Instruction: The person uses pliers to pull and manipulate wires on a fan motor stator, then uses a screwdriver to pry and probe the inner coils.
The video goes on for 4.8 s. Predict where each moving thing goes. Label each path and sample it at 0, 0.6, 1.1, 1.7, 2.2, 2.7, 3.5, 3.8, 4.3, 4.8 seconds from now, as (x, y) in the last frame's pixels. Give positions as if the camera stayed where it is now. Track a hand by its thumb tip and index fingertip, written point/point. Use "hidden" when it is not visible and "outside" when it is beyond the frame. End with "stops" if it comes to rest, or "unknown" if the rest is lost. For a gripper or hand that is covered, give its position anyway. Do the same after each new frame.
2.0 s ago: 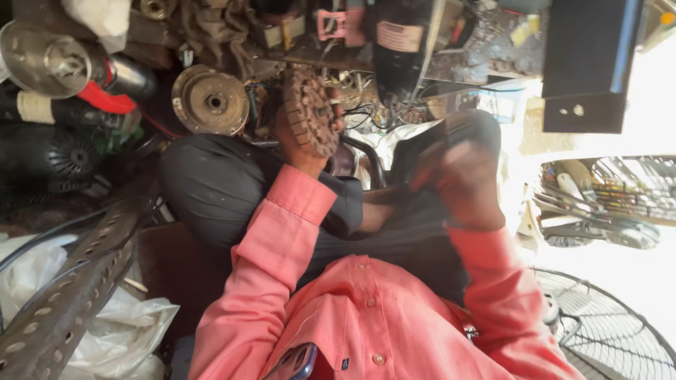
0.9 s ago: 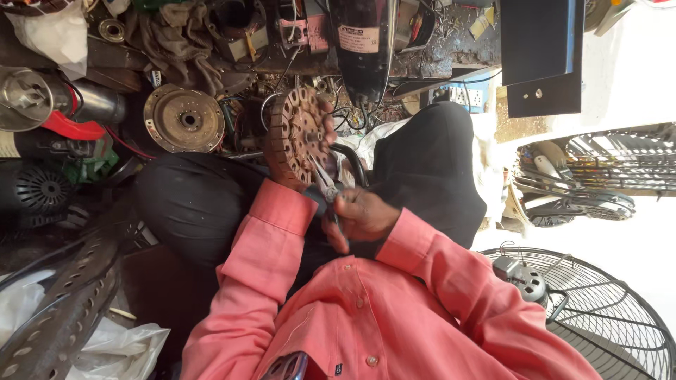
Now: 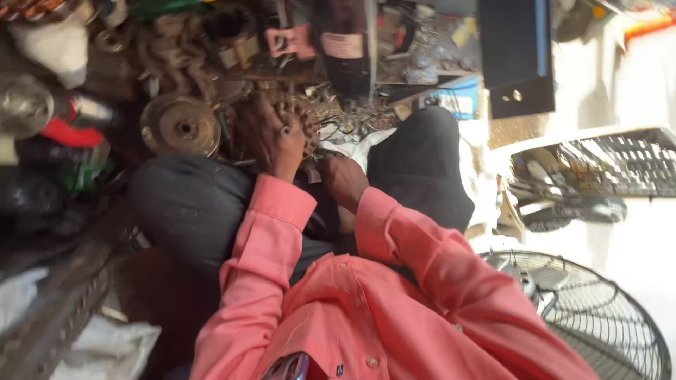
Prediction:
rusty slotted fan stator with shaft: (287, 127) (260, 111) (254, 117) (253, 111) (260, 110) (270, 106) (252, 105) (254, 106) (257, 107) (269, 107)
dark teal-handled pliers: (316, 160) hidden hidden (319, 136) (313, 133) (322, 133) hidden hidden (315, 116) (318, 147)
left hand: (284, 112)/(258, 90) (257, 102)/(253, 114) (236, 113)/(233, 110) (232, 107)/(232, 102) (239, 107)/(251, 100) (257, 94)/(236, 87) (235, 98)/(226, 97) (235, 102)/(229, 101) (231, 102)/(245, 96) (245, 96)/(257, 89)
right hand: (325, 166)/(323, 167) (338, 152)/(332, 148) (315, 141)/(317, 136) (333, 158)/(334, 157) (314, 159)/(319, 164) (319, 145)/(327, 149) (305, 123)/(315, 121) (315, 138)/(319, 138) (316, 138)/(318, 148) (317, 164)/(320, 171)

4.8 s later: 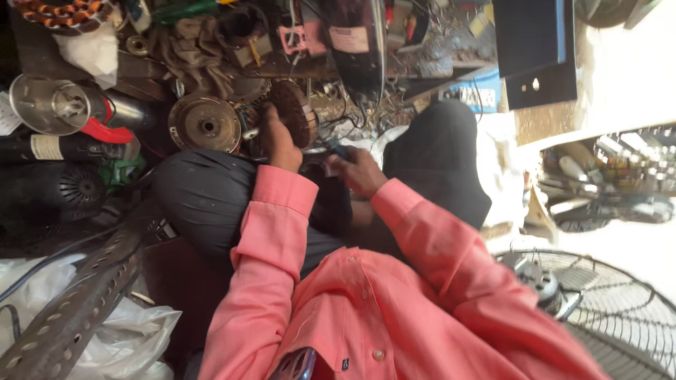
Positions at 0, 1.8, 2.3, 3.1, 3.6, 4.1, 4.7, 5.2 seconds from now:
rusty slotted fan stator with shaft: (288, 113) (292, 103) (292, 106) (301, 108) (304, 117) (313, 124) stops
dark teal-handled pliers: (332, 149) hidden outside stops
small bright blue-handled nose pliers: hidden hidden (561, 98) (375, 156) (370, 178) (356, 167) (352, 161) (353, 156)
left hand: (266, 103)/(278, 97) (276, 92)/(284, 87) (277, 92)/(283, 90) (289, 91)/(278, 93) (303, 106)/(277, 97) (320, 103)/(291, 89) (324, 106)/(295, 93) (326, 108)/(297, 94)

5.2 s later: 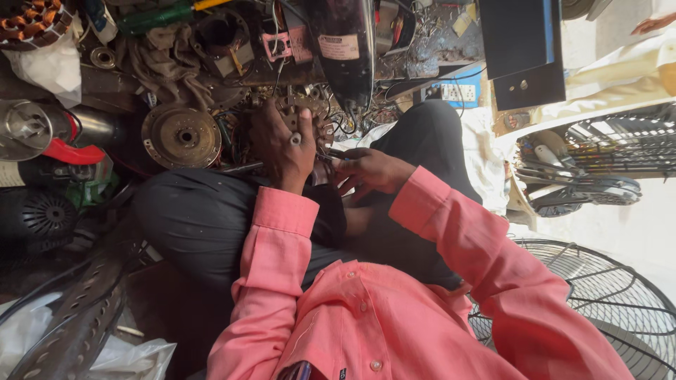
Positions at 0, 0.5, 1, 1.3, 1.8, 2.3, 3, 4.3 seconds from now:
rusty slotted fan stator with shaft: (295, 127) (298, 124) (308, 110) (293, 121) (294, 116) (294, 119) (296, 131) (294, 130)
small bright blue-handled nose pliers: (336, 157) (333, 162) (330, 154) (318, 158) (316, 161) (317, 156) (329, 174) (324, 169)
left hand: (305, 111)/(272, 98) (302, 106)/(274, 93) (310, 106)/(280, 86) (299, 108)/(268, 88) (296, 106)/(269, 84) (298, 105)/(267, 86) (303, 115)/(281, 96) (298, 122)/(274, 97)
right hand: (337, 163)/(334, 169) (335, 169)/(322, 182) (323, 167)/(330, 158) (314, 171)/(318, 165) (309, 173)/(312, 165) (320, 174)/(328, 177) (322, 197)/(319, 194) (323, 182)/(327, 187)

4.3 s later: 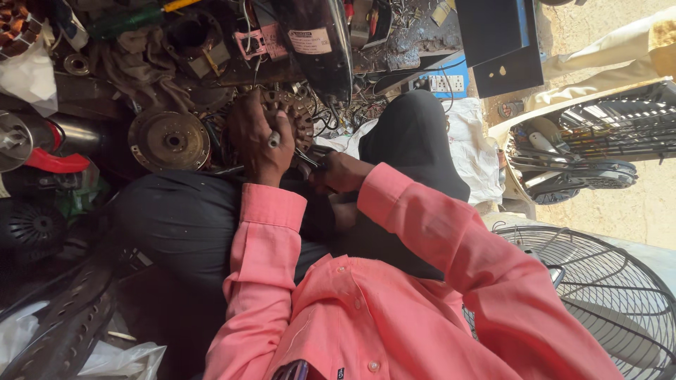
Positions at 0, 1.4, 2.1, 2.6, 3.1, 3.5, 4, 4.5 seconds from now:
rusty slotted fan stator with shaft: (277, 121) (278, 120) (279, 124) (277, 125) (278, 121) (294, 120) (278, 129) (279, 133)
small bright blue-handled nose pliers: (312, 160) (317, 154) (321, 154) (309, 157) (317, 158) (320, 154) (325, 149) (325, 151)
left hand: (280, 113)/(255, 88) (276, 108)/(250, 93) (283, 114)/(258, 93) (279, 115)/(254, 93) (286, 107)/(263, 90) (290, 109)/(266, 80) (276, 122)/(251, 96) (276, 126)/(250, 105)
right hand: (310, 174)/(316, 179) (306, 166)/(320, 166) (322, 169)/(323, 166) (300, 170)/(313, 166) (324, 206)/(307, 191) (328, 172)/(328, 170) (313, 164)/(327, 173) (323, 167)/(333, 174)

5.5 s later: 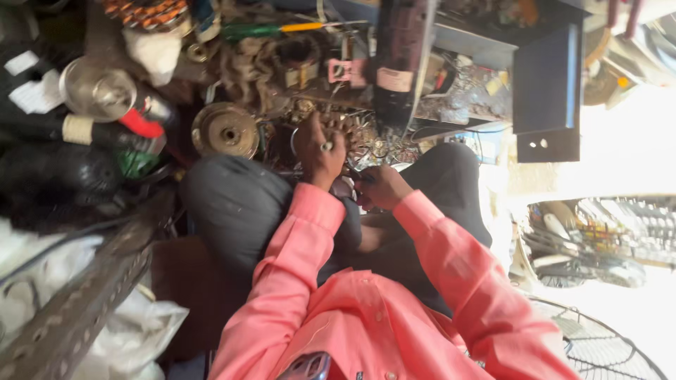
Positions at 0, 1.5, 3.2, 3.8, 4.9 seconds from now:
rusty slotted fan stator with shaft: (333, 137) (329, 136) (341, 132) (329, 136) (310, 140)
small bright blue-handled nose pliers: (359, 176) (366, 177) (375, 182) (369, 164) (353, 171)
left hand: (335, 131)/(316, 110) (331, 123)/(313, 109) (345, 129)/(325, 110) (336, 126)/(318, 107) (318, 128)/(299, 118)
right hand: (359, 183)/(358, 189) (365, 189)/(370, 192) (375, 198)/(365, 187) (362, 168)/(357, 176) (360, 186)/(365, 182)

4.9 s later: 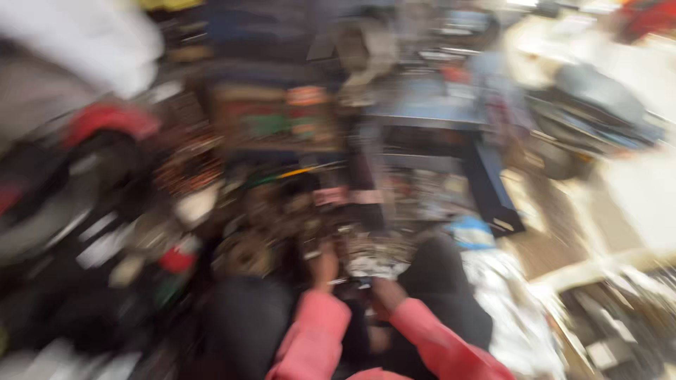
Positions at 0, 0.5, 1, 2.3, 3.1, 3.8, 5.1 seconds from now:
rusty slotted fan stator with shaft: (325, 251) (351, 248) (356, 250) (361, 246) (368, 255) (367, 253) (352, 253)
small bright blue-handled nose pliers: (362, 282) (393, 287) (392, 287) hidden (397, 286) (399, 285) hidden
left hand: (333, 241)/(318, 233) (356, 239)/(342, 233) (358, 241)/(340, 234) (373, 243)/(341, 229) (370, 240)/(348, 229) (372, 238)/(358, 234) (365, 236)/(336, 224)
right hand: (368, 297)/(373, 294) (391, 288)/(391, 269) (391, 284)/(393, 266) (385, 297)/(394, 288) (388, 287)/(396, 283) (387, 286)/(390, 282) (378, 300)/(378, 294)

